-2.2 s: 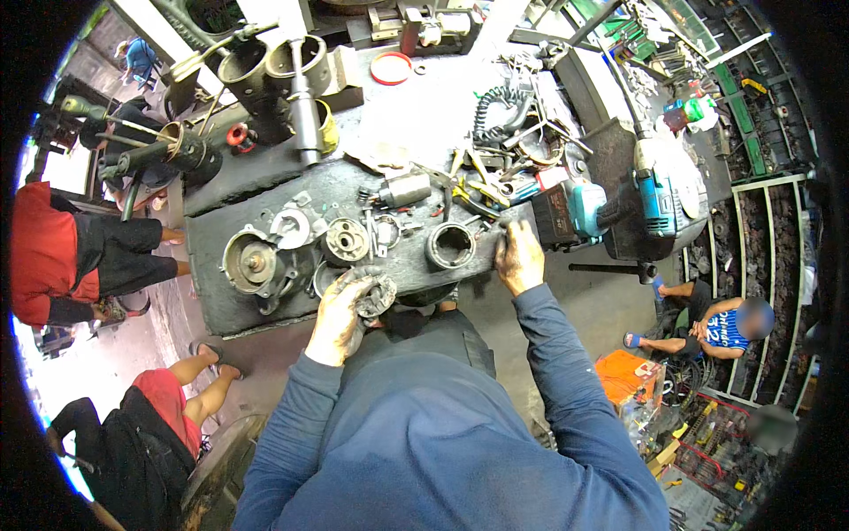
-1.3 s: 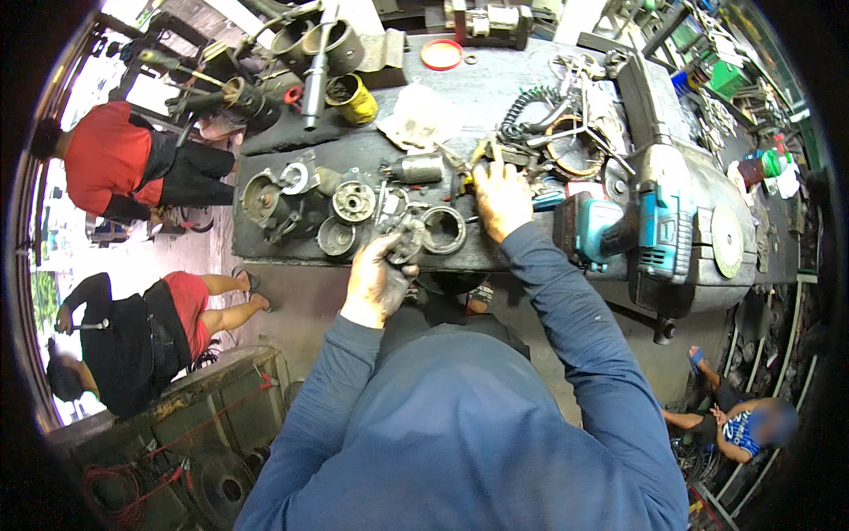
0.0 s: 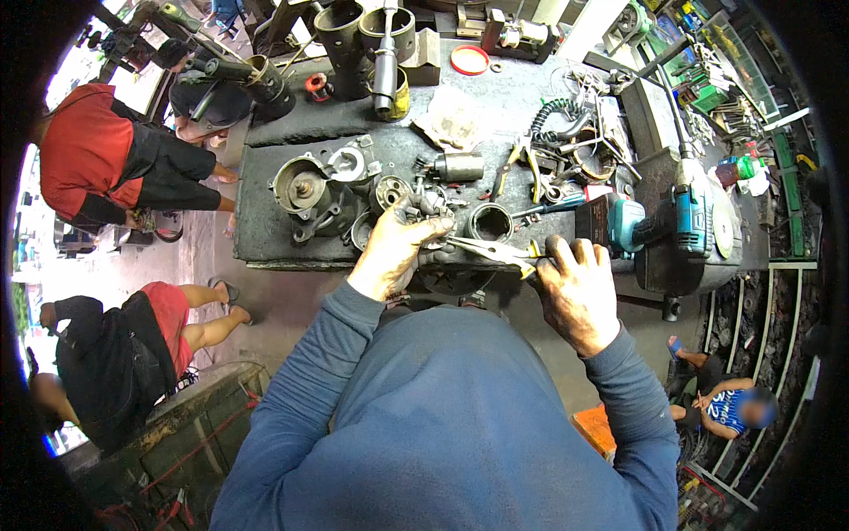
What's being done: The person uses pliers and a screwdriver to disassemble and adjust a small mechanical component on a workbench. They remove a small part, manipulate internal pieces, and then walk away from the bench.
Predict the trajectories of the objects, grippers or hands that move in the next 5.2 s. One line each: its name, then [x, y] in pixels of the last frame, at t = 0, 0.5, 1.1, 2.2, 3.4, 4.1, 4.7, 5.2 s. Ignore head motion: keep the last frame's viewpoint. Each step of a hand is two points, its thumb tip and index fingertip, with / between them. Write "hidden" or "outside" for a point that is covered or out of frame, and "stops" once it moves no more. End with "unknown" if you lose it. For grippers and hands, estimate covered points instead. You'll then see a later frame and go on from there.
small round metal brush holder: [427, 220] [420, 237] [422, 237] [418, 263] [414, 269] [424, 279] [429, 289] [428, 294]
yellow-handled needle-nose pliers: [511, 256] [500, 257] [500, 262] [505, 263] [492, 274] [489, 267] [498, 267] [496, 288]
left hand: [443, 218]/[438, 207] [432, 223]/[429, 215] [426, 221]/[430, 215] [421, 238]/[438, 247] [410, 257]/[437, 248] [414, 264]/[450, 266] [416, 280]/[453, 270] [423, 286]/[450, 278]
right hand: [549, 282]/[544, 269] [532, 286]/[535, 271] [522, 296]/[526, 278] [549, 292]/[548, 273] [531, 308]/[521, 281] [541, 274]/[531, 257] [544, 268]/[539, 254] [552, 300]/[521, 279]

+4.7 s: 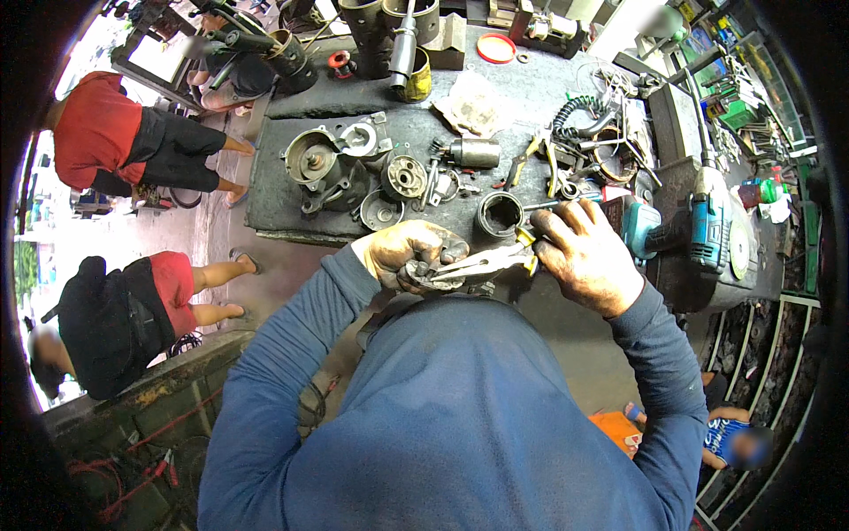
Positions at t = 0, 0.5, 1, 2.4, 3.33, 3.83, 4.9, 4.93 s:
small round metal brush holder: [432, 272] [431, 278] [424, 226] [438, 197] [437, 193] [441, 186] [426, 222] [424, 220]
yellow-handled needle-nose pliers: [504, 258] [500, 279] [491, 257] [490, 237] [482, 242] [478, 238] [494, 254] [494, 252]
left hand: [420, 262]/[459, 256] [426, 268]/[455, 264] [417, 204]/[428, 198] [428, 170]/[437, 165] [418, 175]/[420, 171] [420, 167]/[419, 163] [440, 225]/[433, 207] [438, 224]/[431, 207]
right hand: [551, 264]/[547, 249] [557, 299]/[526, 273] [531, 300]/[520, 271] [522, 272]/[520, 246] [494, 279]/[504, 253] [485, 280]/[491, 258] [517, 288]/[520, 266] [518, 287]/[520, 265]

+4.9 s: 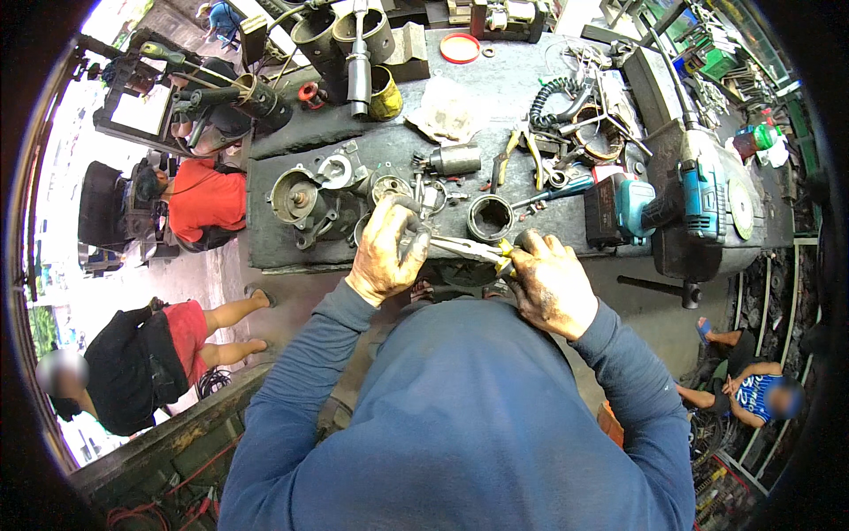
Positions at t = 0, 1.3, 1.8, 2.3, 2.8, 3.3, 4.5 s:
small round metal brush holder: [411, 236] [419, 246] [420, 252] [434, 258] [433, 246] [427, 260] [454, 269]
yellow-handled needle-nose pliers: [488, 254] [499, 262] [504, 257] [496, 271] [495, 281] [496, 283] [519, 284]
left hand: [426, 237]/[416, 222] [433, 240]/[424, 238] [426, 244]/[429, 246] [424, 259]/[430, 247] [429, 242]/[434, 244] [436, 264]/[427, 249] [472, 280]/[453, 267]
right hand: [518, 285]/[517, 263] [537, 302]/[535, 282] [543, 285]/[538, 265] [532, 297]/[522, 278] [518, 313]/[523, 307] [517, 304]/[532, 293] [526, 293]/[522, 285]

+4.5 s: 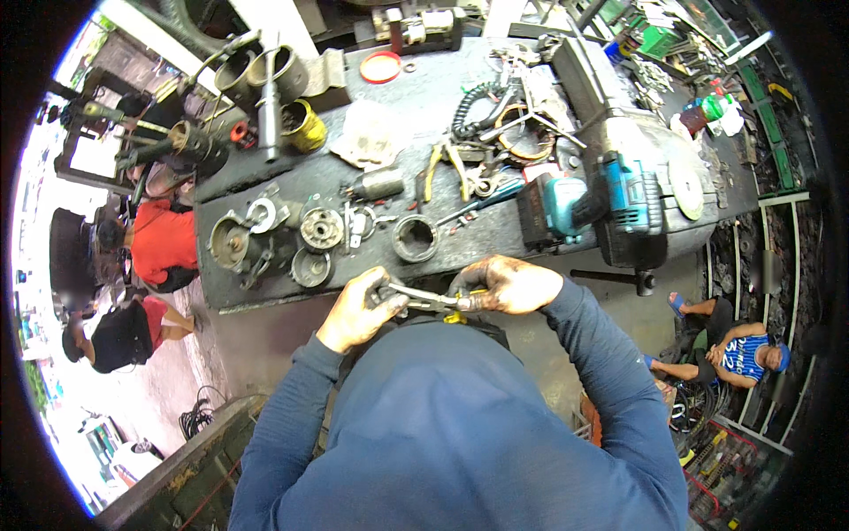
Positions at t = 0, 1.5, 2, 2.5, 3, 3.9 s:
small round metal brush holder: [386, 295] [697, 198] [654, 208] [651, 226] [653, 213] [654, 207]
yellow-handled needle-nose pliers: [448, 303] [728, 227] [723, 208] stops
black-handled screwdriver: hidden [651, 175] [651, 175] [651, 175] [621, 172] [670, 240]
left hand: [405, 303]/[386, 293] [691, 222]/[699, 214] [656, 233]/[663, 229] [656, 247]/[661, 241] [658, 245]/[663, 231] [650, 228]/[655, 209]
right hand: [458, 310]/[456, 302] [723, 248]/[729, 231] [692, 232]/[695, 210] [709, 210]/[705, 188] [631, 191]/[629, 176] [683, 260]/[680, 246]

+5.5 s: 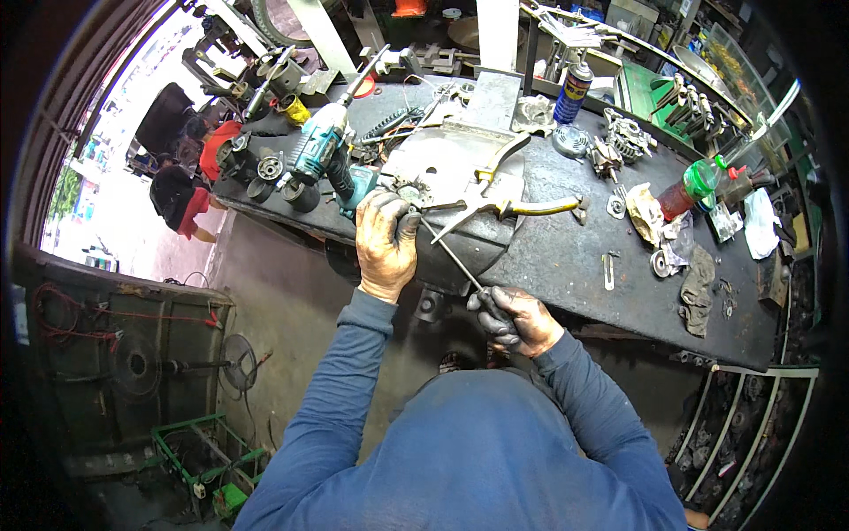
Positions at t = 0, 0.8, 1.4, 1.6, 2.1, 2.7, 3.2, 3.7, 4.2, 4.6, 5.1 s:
small round metal brush holder: [409, 198] [390, 204] [257, 310] [255, 314] [221, 248] [224, 175] [227, 176] [226, 179] [219, 180] stops
yellow-handled needle-nose pliers: [479, 202] [466, 207] [273, 292] [266, 298] [293, 149] [306, 132] stops
black-handled screwdriver: [470, 276] [529, 202] [303, 259] [290, 275] [318, 132] [301, 153] [252, 196] stops
left hand: [419, 210]/[406, 204] [408, 229]/[391, 216] [265, 310]/[261, 313] [261, 312]/[261, 316] [218, 249]/[220, 252] [225, 185]/[226, 179] [228, 187]/[227, 178] [231, 188]/[225, 181] [227, 185]/[221, 182] stops
right hand: [494, 287]/[474, 307] [533, 226]/[544, 207] [307, 279]/[315, 270] [296, 291]/[303, 283] [306, 156]/[318, 152] [302, 163]/[314, 150] [256, 211]/[254, 195] [262, 205]/[252, 184] stops

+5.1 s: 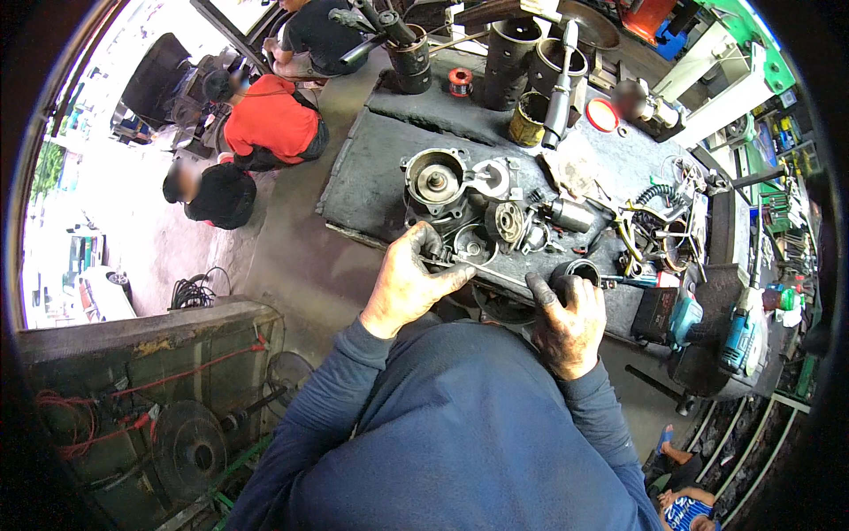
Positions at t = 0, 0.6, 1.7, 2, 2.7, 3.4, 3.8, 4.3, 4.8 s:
small round metal brush holder: [436, 251] [442, 254] [430, 244] [451, 257] [461, 265] [462, 272] [457, 274] [457, 270] [454, 263]
black-handled screwdriver: [515, 281] [515, 284] [537, 271] [513, 278] [526, 288] [534, 289] [536, 273] [532, 270] [527, 284]
left hand: [477, 274]/[443, 254] [480, 274]/[460, 246] [452, 260]/[429, 233] [472, 277]/[458, 251] [487, 288]/[468, 260] [480, 291]/[452, 238] [460, 295]/[446, 244] [462, 284]/[455, 247] [463, 263]/[454, 260]
right hand: [541, 310]/[529, 277] [539, 306]/[526, 274] [553, 305]/[543, 272] [529, 298]/[522, 281] [500, 288]/[526, 295] [510, 293]/[528, 291] [508, 285]/[524, 279] [505, 276]/[525, 270] [505, 280]/[531, 294]

